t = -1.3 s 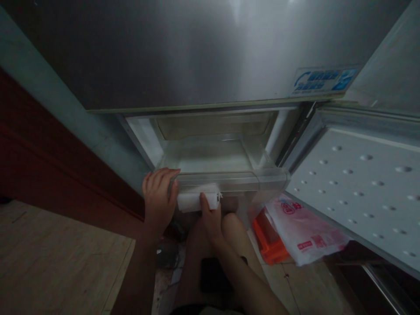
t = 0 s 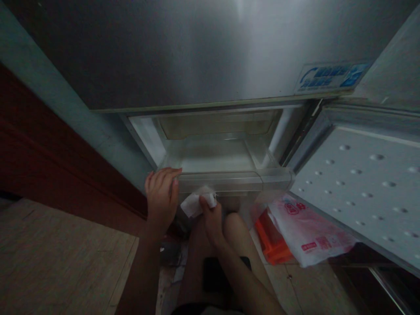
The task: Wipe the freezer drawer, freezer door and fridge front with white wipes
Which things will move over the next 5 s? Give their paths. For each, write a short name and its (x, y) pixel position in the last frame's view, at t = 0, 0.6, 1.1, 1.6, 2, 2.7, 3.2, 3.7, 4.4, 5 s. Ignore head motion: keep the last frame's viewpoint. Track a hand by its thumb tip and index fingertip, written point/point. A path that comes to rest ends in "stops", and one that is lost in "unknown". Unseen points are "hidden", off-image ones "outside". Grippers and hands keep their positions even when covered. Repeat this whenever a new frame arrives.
folded white wipes: (198, 201) (226, 204) (230, 200) (199, 195) (228, 197) (214, 197) (222, 198) (234, 197) (205, 195) (225, 194)
left hand: (176, 180)/(182, 172) (176, 180)/(182, 172) (174, 180)/(182, 172) (165, 178)/(176, 168) (168, 179)/(179, 171) stops
right hand: (202, 198)/(201, 199) (234, 203)/(235, 194) (235, 202)/(235, 190) (201, 200)/(202, 191) (232, 199)/(228, 188) (213, 197)/(211, 187) (225, 198)/(225, 188) (239, 198)/(241, 187) (208, 196)/(209, 183) (228, 195)/(230, 181)

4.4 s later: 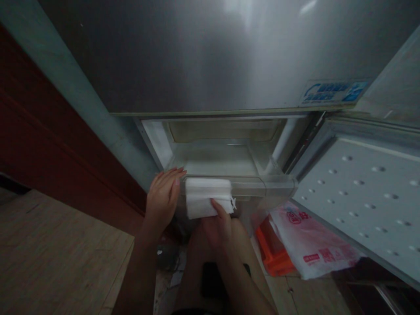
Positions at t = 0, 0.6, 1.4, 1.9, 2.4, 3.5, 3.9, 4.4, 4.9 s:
folded white wipes: (209, 198) (228, 198) (240, 200) (243, 228) (222, 209) (203, 193) stops
right hand: (212, 199)/(213, 186) (231, 199)/(233, 185) (243, 202)/(246, 189) (232, 239)/(232, 228) (217, 216)/(220, 202) (195, 203)/(195, 185) (195, 205)/(189, 193) stops

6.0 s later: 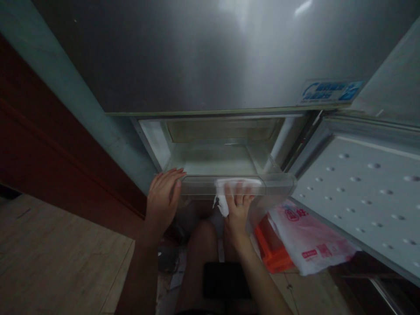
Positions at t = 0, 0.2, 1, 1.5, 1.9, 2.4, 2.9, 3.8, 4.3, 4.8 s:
folded white wipes: (236, 192) (236, 192) (239, 196) (239, 207) (242, 197) (239, 212) (234, 200) (200, 213) (281, 236) (266, 216)
left hand: (180, 181)/(187, 175) (180, 182)/(186, 175) (181, 182)/(186, 175) (181, 182)/(187, 175) (181, 182)/(187, 175) (181, 182)/(187, 175) (182, 182)/(187, 175) (181, 182)/(186, 174) (178, 186)/(178, 169) (188, 201)/(152, 194)
right hand: (230, 204)/(225, 185) (230, 203)/(228, 186) (233, 210)/(232, 193) (232, 214)/(234, 198) (237, 211)/(238, 193) (234, 225)/(236, 206) (223, 212)/(228, 194) (197, 222)/(189, 209) (279, 241)/(273, 226) (267, 223)/(273, 206)

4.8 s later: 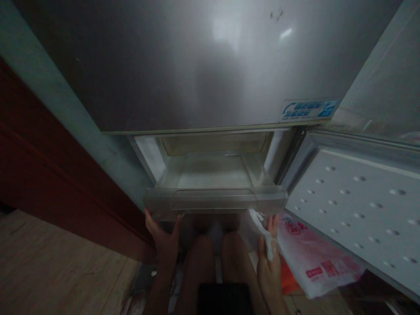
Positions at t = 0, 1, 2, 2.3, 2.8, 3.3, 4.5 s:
folded white wipes: (261, 231) (246, 209) (239, 198) (248, 192) (245, 190) (243, 184) (241, 180)
clear plastic freezer drawer: (215, 186) (214, 177) (215, 170) (215, 170) (215, 167) (216, 162) (215, 161)
right hand: (261, 239)/(268, 220) (251, 212)/(262, 197) (248, 198)/(258, 184) (249, 196)/(257, 182) (251, 189)/(260, 174) (250, 182)/(256, 166) (249, 175)/(252, 160)

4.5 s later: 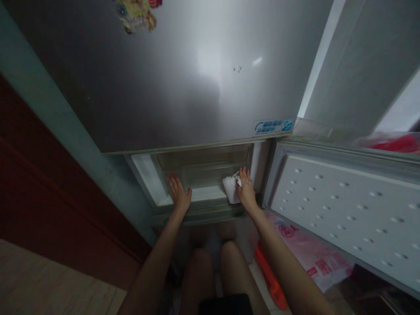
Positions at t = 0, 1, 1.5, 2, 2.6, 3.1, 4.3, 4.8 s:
folded white wipes: (232, 188) (228, 242) (254, 233) (294, 154) (366, 197) hidden hidden (323, 185)
clear plastic freezer drawer: (207, 171) (211, 185) stops
freezer door with dimpled white lining: (346, 208) (346, 208) (346, 208) outside outside outside hidden hidden
left hand: (189, 188)/(174, 175) (233, 265)/(232, 250) (253, 236)/(250, 226) (286, 176)/(292, 145) (351, 214)/(414, 188) unknown

